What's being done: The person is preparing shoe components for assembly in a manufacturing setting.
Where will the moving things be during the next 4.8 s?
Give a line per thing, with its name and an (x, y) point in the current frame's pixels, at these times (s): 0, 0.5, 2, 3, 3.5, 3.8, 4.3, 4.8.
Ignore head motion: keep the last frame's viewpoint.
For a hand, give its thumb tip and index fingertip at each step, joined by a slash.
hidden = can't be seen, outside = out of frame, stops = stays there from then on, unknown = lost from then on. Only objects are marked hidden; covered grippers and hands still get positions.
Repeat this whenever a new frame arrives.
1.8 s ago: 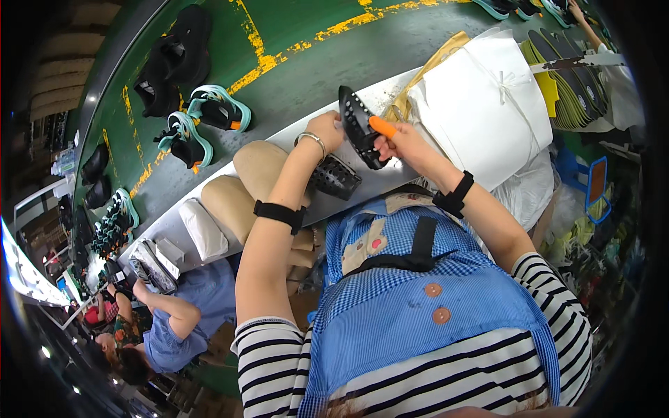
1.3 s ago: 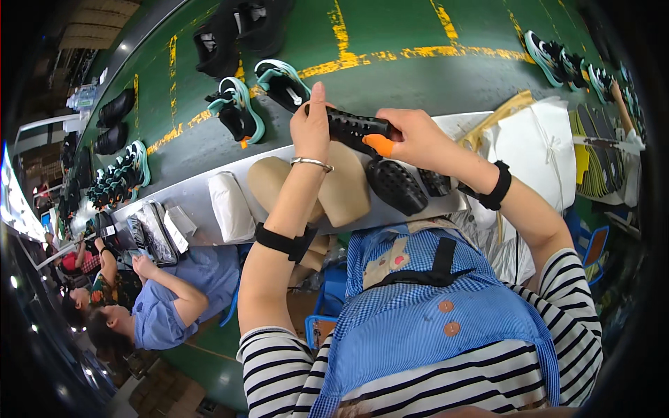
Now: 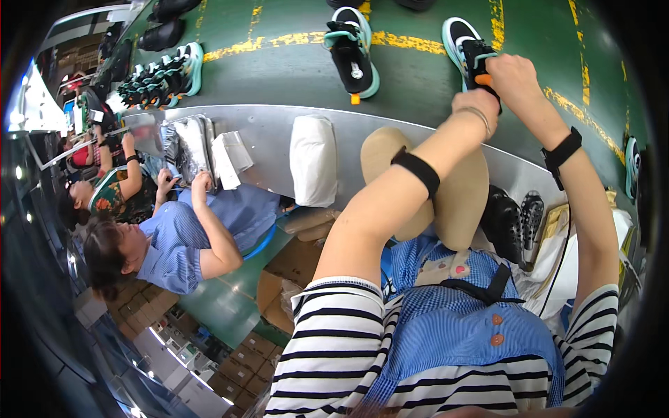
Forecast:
black and mint sneaker: (468, 56) (458, 45) (469, 70) stops
black perforated shoe insert: (531, 225) (531, 225) (540, 222) (510, 229) stops
large white woven sack: (561, 321) (561, 321) (561, 321) (545, 301) (556, 320) (554, 322) (546, 303) (544, 268)
left hand: (491, 122)/(484, 113) (478, 105)/(471, 91) (487, 239)/(498, 219) (506, 306)/(511, 305) (516, 277)/(518, 285) (517, 251)/(516, 247) (531, 289)/(533, 284) (529, 252)/(527, 243)
right hand: (485, 73)/(496, 74) (469, 64)/(467, 61) (538, 241)/(542, 242) (496, 316)/(493, 314) (555, 342)/(558, 329) (555, 354)/(561, 343) (502, 282)/(504, 279) (497, 237)/(495, 231)

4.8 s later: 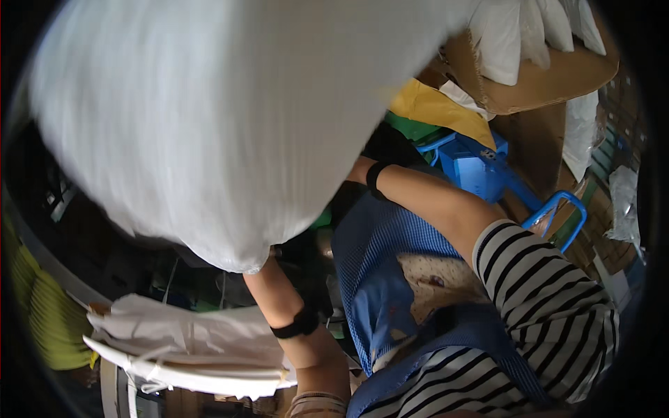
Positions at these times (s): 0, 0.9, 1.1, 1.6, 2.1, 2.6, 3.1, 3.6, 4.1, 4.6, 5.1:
stack of black perforated inserts: hidden (332, 118) (336, 113) (344, 123) (350, 132) (383, 188) (460, 359) outside (333, 394) (328, 366) (328, 374)
large white woven sack: (219, 115) (296, 207) stops
left hand: (271, 159)/(273, 155) (317, 116)/(316, 117) (335, 120)/(334, 116) (382, 136)/(365, 129) (361, 126)/(338, 130) (372, 154)/(376, 148) (404, 385)/(406, 348) outside (323, 399)/(310, 388) (313, 357)/(298, 353) (414, 358)/(413, 347)
right hand: (333, 148)/(331, 147) (369, 101)/(363, 97) (381, 112)/(374, 85) (401, 141)/(393, 123) (382, 104)/(379, 88) (426, 130)/(429, 106) (525, 326)/(542, 310) outside (363, 407)/(333, 410) (345, 381)/(332, 380) (432, 200)/(433, 190)

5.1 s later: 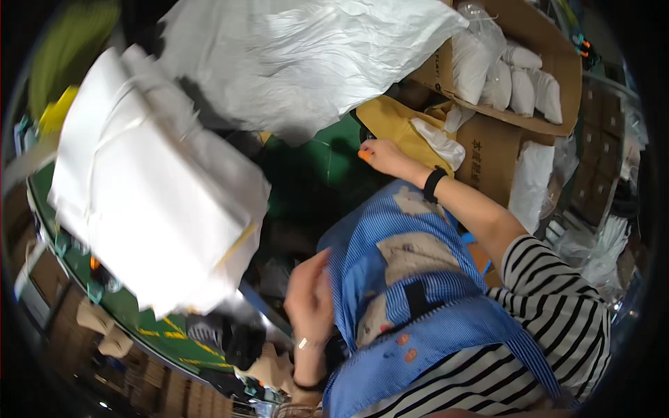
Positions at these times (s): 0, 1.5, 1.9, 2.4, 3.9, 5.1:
stack of black perforated inserts: (207, 330) (207, 330) (207, 330) (207, 330) (207, 330) (224, 331)
stack of black perforated inserts: hidden (325, 134) (329, 129) hidden (284, 336) (251, 349)
large white woven sack: (303, 57) (322, 124) (313, 124) (286, 127) (224, 251) (224, 251)
left hand: (323, 271)/(323, 255) (321, 142)/(300, 121) (327, 140)/(317, 114) (315, 144)/(297, 132) (263, 353)/(266, 326) (255, 348)/(238, 349)
right hand: (360, 154)/(363, 150) (407, 126)/(397, 123) (417, 131)/(412, 130) (333, 136)/(339, 135) (269, 331)/(255, 310) (248, 344)/(214, 339)

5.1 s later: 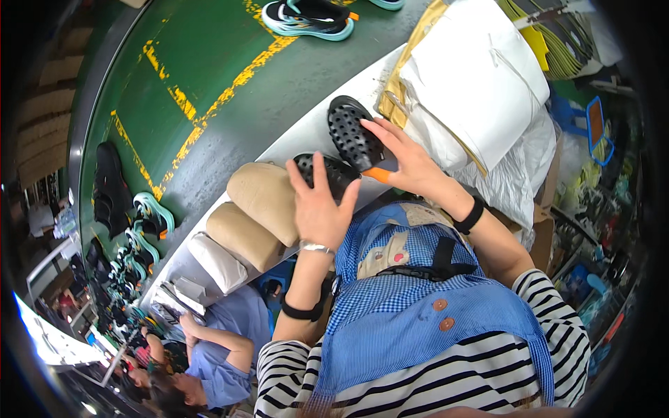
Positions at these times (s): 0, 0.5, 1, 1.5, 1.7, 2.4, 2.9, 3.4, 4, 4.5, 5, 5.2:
stack of black perforated inserts: (354, 133) (351, 122) (349, 111) (376, 103) stops
stack of black perforated inserts: (327, 176) (318, 150) (342, 137) stops
tan shoe form: (266, 196) (266, 196) (266, 196) (266, 196) (266, 196) (266, 196) (266, 196) (266, 196) (266, 196) (266, 196) (305, 168) (315, 198)
left hand: (351, 183)/(314, 155) (347, 166)/(308, 141) (353, 280)/(340, 272) (261, 276)/(250, 272) (220, 258)/(210, 252) (257, 158)/(267, 157) (273, 155)/(281, 157) (251, 158)/(262, 166) (258, 152)/(265, 150) (265, 155)/(273, 145) (258, 150)/(264, 146) (251, 140)/(256, 138)
right hand: (370, 173)/(366, 122) (373, 158)/(360, 118) (383, 146)/(366, 114) (317, 232)/(308, 222) (290, 215)/(285, 205) (263, 181)/(260, 158) (266, 189)/(272, 161) (250, 204)/(252, 175) (256, 186)/(262, 164) (266, 180)/(271, 159) (273, 211)/(273, 196) (251, 191)/(255, 179)

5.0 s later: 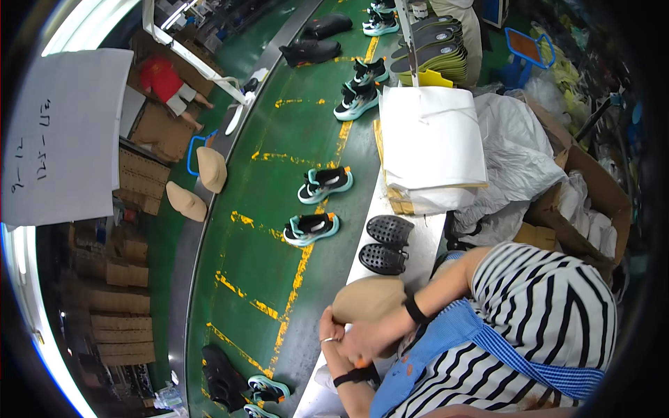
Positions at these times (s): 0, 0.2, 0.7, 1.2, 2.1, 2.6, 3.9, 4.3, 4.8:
tan shoe form: (368, 298) (378, 308) (385, 254) (410, 218) (410, 212) hidden (371, 200) (411, 170) (422, 222)
white tissue paper sheet: hidden hidden hidden (435, 130) (426, 141) (379, 187) (372, 206) (384, 175) (402, 226)
left hand: (336, 306)/(339, 302) (328, 302)/(331, 300) (351, 274)/(357, 267) (378, 243)/(374, 233) (385, 213)/(385, 207) unknown
right hand: (363, 337)/(358, 327) (337, 325)/(337, 317) (349, 228)/(349, 232) (413, 155)/(416, 152) (420, 139)/(425, 133) (437, 233)/(406, 224) (365, 201)/(365, 152) (356, 204)/(349, 163) (405, 208)/(401, 207)

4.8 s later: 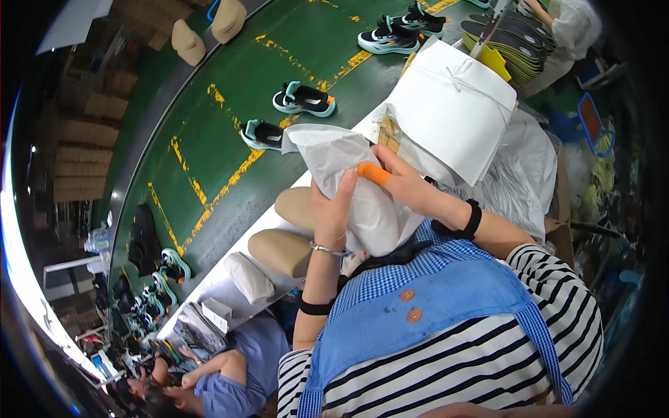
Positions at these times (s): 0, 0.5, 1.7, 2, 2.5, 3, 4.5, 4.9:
tan shoe form: (361, 199) (352, 225) (350, 183) (344, 177) (349, 169) (339, 170) (279, 123) (270, 133)
white tissue paper sheet: (350, 183) (352, 225) (354, 181) (349, 178) (355, 171) (348, 176) (279, 123) (278, 132)
left hand: (348, 172)/(328, 161) (336, 177)/(335, 163) (298, 166)/(275, 159) (299, 164)/(317, 148) (312, 172)/(333, 153) (285, 155)/(314, 133) (234, 140)/(287, 103) (225, 140)/(258, 104)
right hand: (362, 168)/(362, 163) (345, 197)/(353, 189) (336, 151)/(337, 120) (324, 131)/(314, 102) (329, 113)/(313, 103) (322, 106)/(316, 84) (341, 148)/(336, 93) (345, 130)/(344, 113)

